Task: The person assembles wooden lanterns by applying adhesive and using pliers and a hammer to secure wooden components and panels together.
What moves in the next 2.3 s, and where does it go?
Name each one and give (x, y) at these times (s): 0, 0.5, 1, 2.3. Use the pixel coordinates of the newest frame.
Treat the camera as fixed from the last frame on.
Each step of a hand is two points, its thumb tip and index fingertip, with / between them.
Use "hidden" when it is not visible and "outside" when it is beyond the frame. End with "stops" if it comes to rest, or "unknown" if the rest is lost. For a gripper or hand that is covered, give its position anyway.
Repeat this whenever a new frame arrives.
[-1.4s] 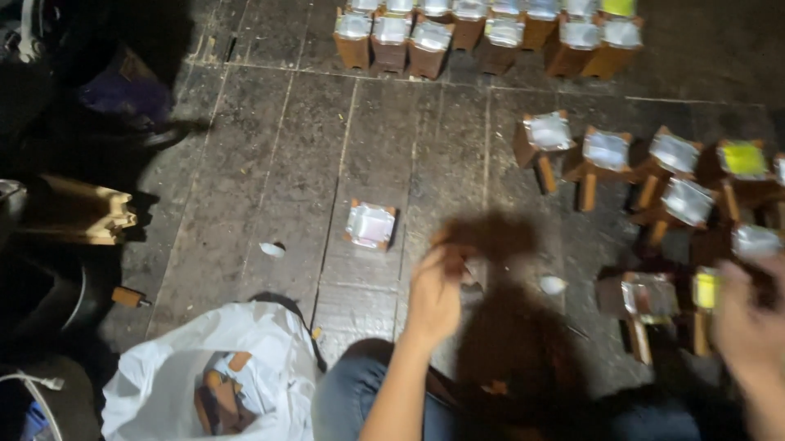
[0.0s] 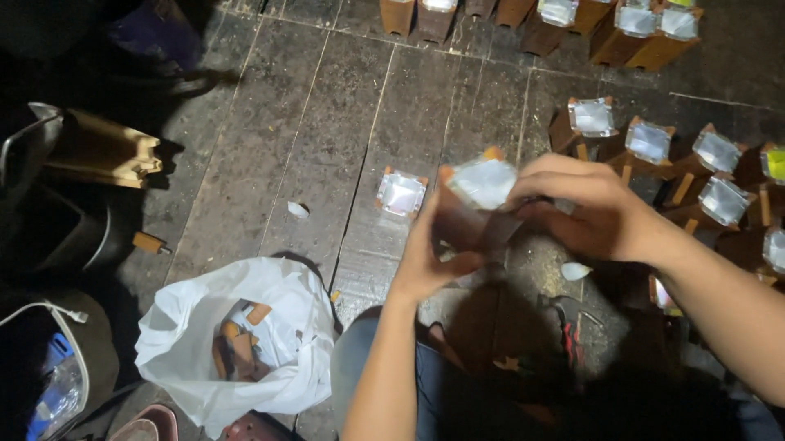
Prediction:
orange wooden lantern with silver top: (472, 206) (375, 186) (379, 190) (495, 272)
short wooden handle peg: hidden (464, 213) (480, 210) (593, 345)
left hand: (482, 255)/(448, 176) (369, 218)/(357, 178) (383, 223)/(360, 180) (475, 285)/(469, 202)
right hand: (524, 209)/(508, 206) (480, 183)/(489, 168) (484, 222)/(489, 209) (589, 339)/(581, 322)

